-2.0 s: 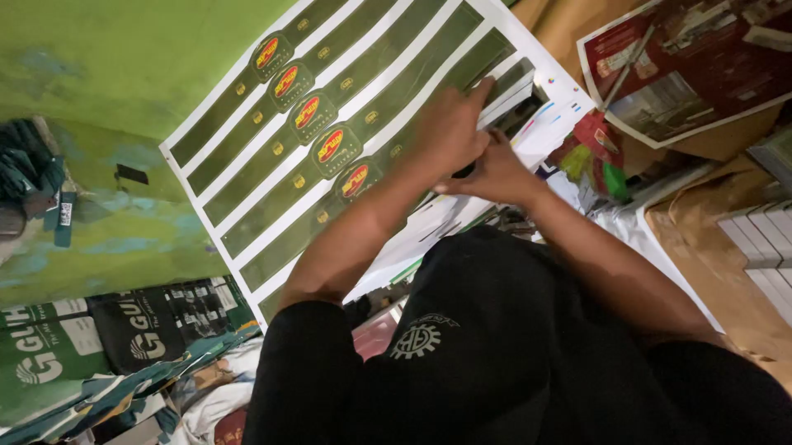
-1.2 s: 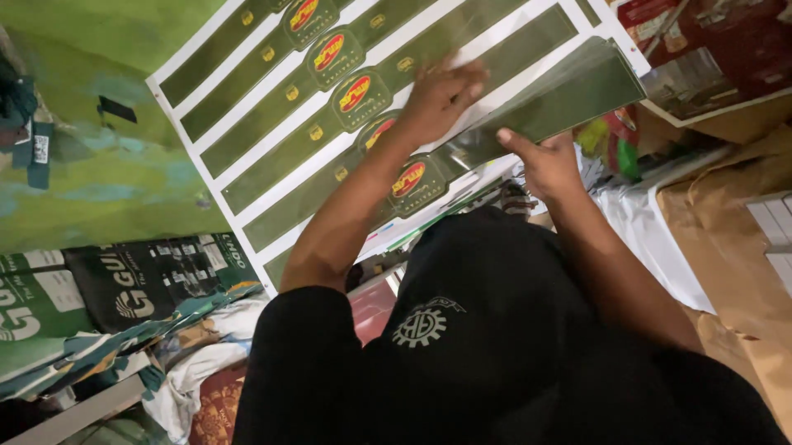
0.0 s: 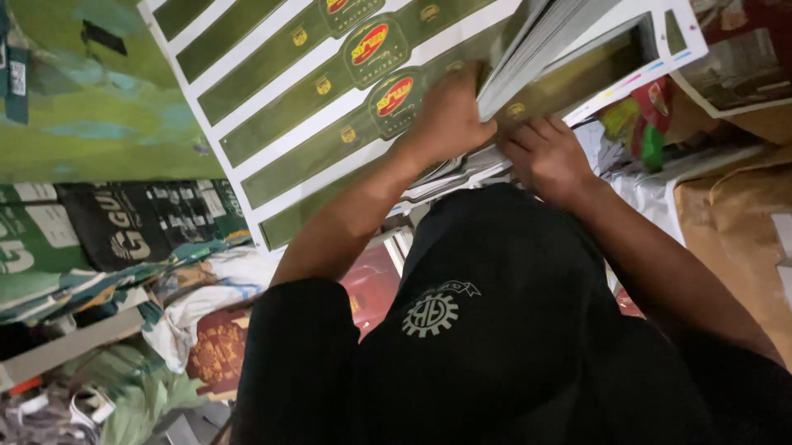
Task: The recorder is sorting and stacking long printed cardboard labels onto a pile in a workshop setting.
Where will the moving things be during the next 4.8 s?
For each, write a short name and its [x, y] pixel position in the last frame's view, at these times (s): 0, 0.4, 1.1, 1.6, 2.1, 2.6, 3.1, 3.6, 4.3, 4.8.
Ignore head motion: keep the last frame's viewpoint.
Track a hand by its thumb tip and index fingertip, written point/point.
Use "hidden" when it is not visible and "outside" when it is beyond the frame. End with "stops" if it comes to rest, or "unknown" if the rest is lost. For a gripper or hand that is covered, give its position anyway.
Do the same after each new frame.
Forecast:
bundle of long green labels: [476, 111] [476, 112] [458, 137] [430, 154] [428, 160] [436, 146] [437, 138] [440, 145] [429, 144] [422, 150]
left hand: [493, 118]/[483, 71] [491, 119]/[480, 63] [522, 105]/[477, 35] [453, 103]/[454, 60] [444, 105]/[449, 67] [459, 143]/[430, 98] [445, 141]/[436, 116] [452, 140]/[436, 77] [469, 161]/[439, 80] [388, 123]/[377, 91]
right hand: [515, 174]/[503, 146] [492, 168]/[473, 154] [453, 161]/[468, 133] [469, 132]/[480, 112] [468, 152]/[479, 129] [437, 139]/[449, 113] [469, 185]/[452, 155] [440, 198]/[456, 172] [449, 195]/[446, 177] [431, 163]/[435, 148]

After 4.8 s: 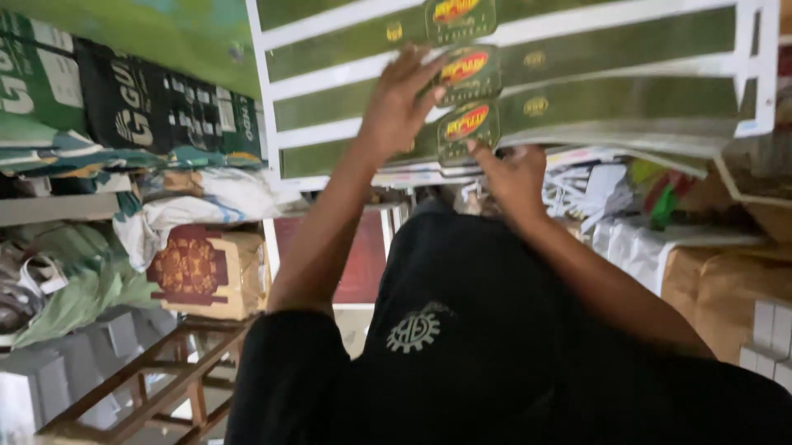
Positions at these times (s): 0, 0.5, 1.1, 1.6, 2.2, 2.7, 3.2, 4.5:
bundle of long green labels: [468, 131] [461, 134] [468, 143] [460, 135] [462, 120] [472, 124] [465, 102] [450, 118]
left hand: [442, 93]/[443, 57] [464, 103]/[479, 43] [465, 104]/[478, 43] [456, 155]/[477, 86] [471, 151]/[470, 78] [467, 139]/[474, 56] [463, 123]/[471, 56] [393, 140]/[395, 133]
right hand: [473, 147]/[480, 134] [462, 142]/[496, 116] [477, 148]/[517, 133] [463, 140]/[490, 122] [439, 163]/[475, 120] [485, 177]/[472, 154] [471, 199]/[469, 161] [426, 139]/[420, 122]

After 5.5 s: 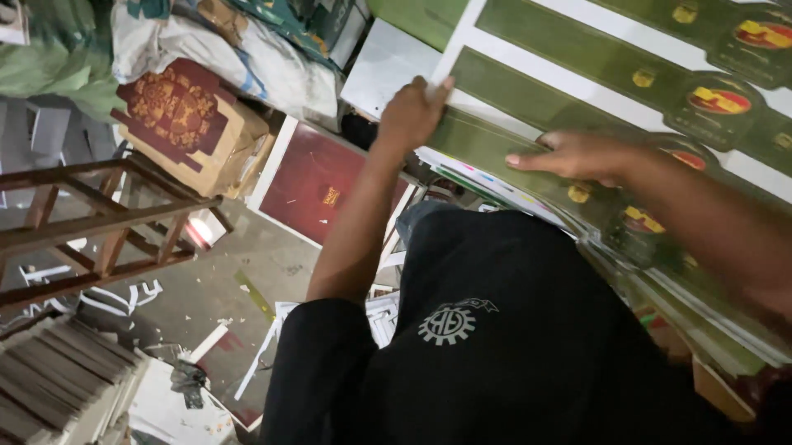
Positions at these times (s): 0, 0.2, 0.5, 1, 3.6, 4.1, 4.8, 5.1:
bundle of long green labels: [643, 232] [641, 229] [606, 233] [604, 243] [777, 241] [731, 117] [714, 127] [719, 105]
left hand: [446, 78]/[423, 88] [457, 72]/[431, 94] [458, 64]/[439, 92] [461, 56]/[444, 91] unknown
right hand: [515, 163]/[547, 147] [498, 174]/[528, 151] [464, 202]/[515, 175] [473, 205]/[520, 195] [757, 362]/outside [773, 197]/outside [701, 156]/outside [698, 139]/[767, 112]

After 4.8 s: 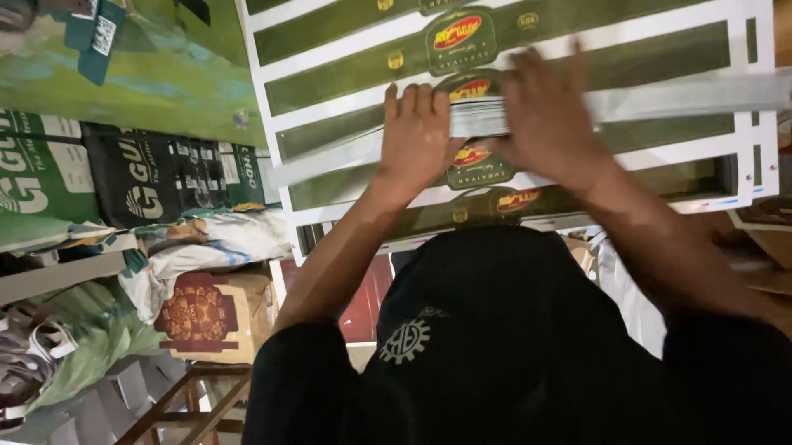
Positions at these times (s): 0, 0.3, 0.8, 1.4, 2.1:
bundle of long green labels: [476, 120] [468, 103] [484, 110] [479, 110] [477, 119]
left hand: [462, 137]/[436, 104] [461, 137]/[436, 98] [464, 151]/[441, 105] [313, 164]/[285, 130] [301, 162]/[276, 134]
right hand: [491, 140]/[520, 73] [478, 132]/[502, 85] [533, 132]/[557, 72] [575, 126]/[614, 84] [705, 107]/[745, 72]

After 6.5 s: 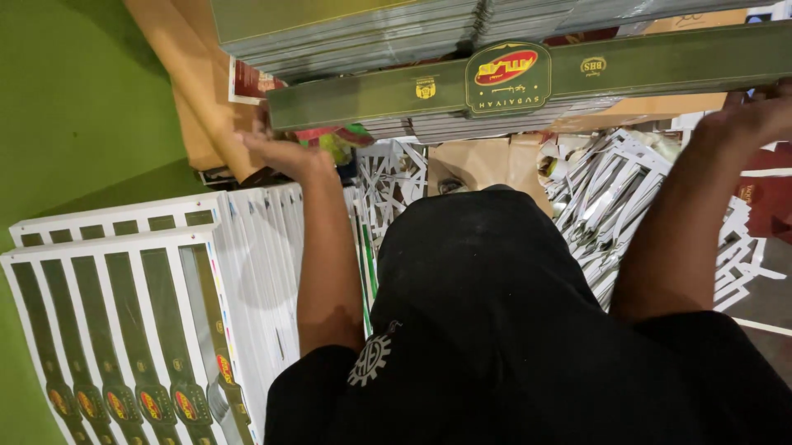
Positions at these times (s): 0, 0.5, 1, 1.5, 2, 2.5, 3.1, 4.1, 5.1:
stack of printed die-cut label sheets: [134, 402] [134, 402] [134, 402] [134, 402] [134, 402] [129, 390] [126, 392] stops
left hand: [237, 133]/[261, 103] [235, 126]/[264, 83] [236, 207]/[242, 178] [254, 337]/[263, 328] [210, 404]/[219, 392] [157, 333]/[159, 328] [177, 257]/[113, 252] [170, 291]/[112, 281] [123, 303]/[61, 306]
right hand: outside outside/[784, 30] outside/[771, 114] [418, 181]/[418, 183] [199, 194]/[195, 188] [164, 207]/[191, 195] [115, 180]/[151, 210] [130, 274]/[132, 244] [133, 284]/[108, 268]

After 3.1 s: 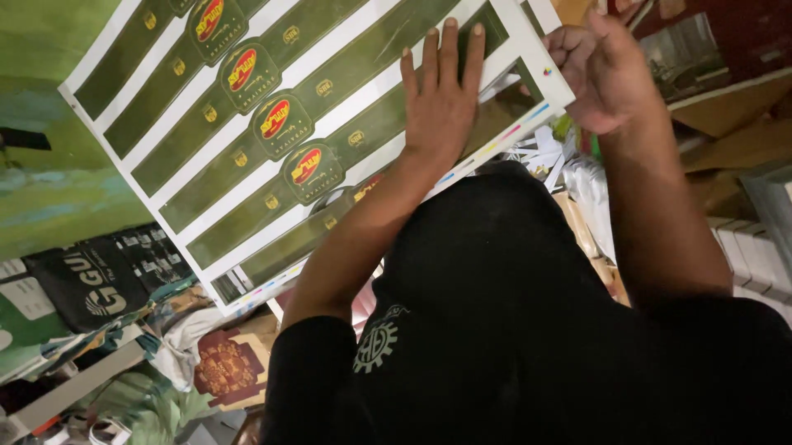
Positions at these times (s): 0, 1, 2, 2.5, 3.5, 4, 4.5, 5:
stack of printed die-cut label sheets: [275, 117] [269, 105] [263, 103] [264, 102] [257, 94] [270, 100] [263, 90] [266, 98]
left hand: [467, 97]/[470, 32] [450, 133]/[441, 59] [420, 91]/[389, 12] [410, 80]/[402, 0] [384, 64]/outside [424, 73]/[433, 11] [394, 73]/outside [386, 73]/outside
right hand: [605, 15]/[538, 53] [466, 86]/[477, 43] [448, 91]/[446, 37] [504, 67]/[489, 4] outside [507, 33]/[521, 43] outside outside

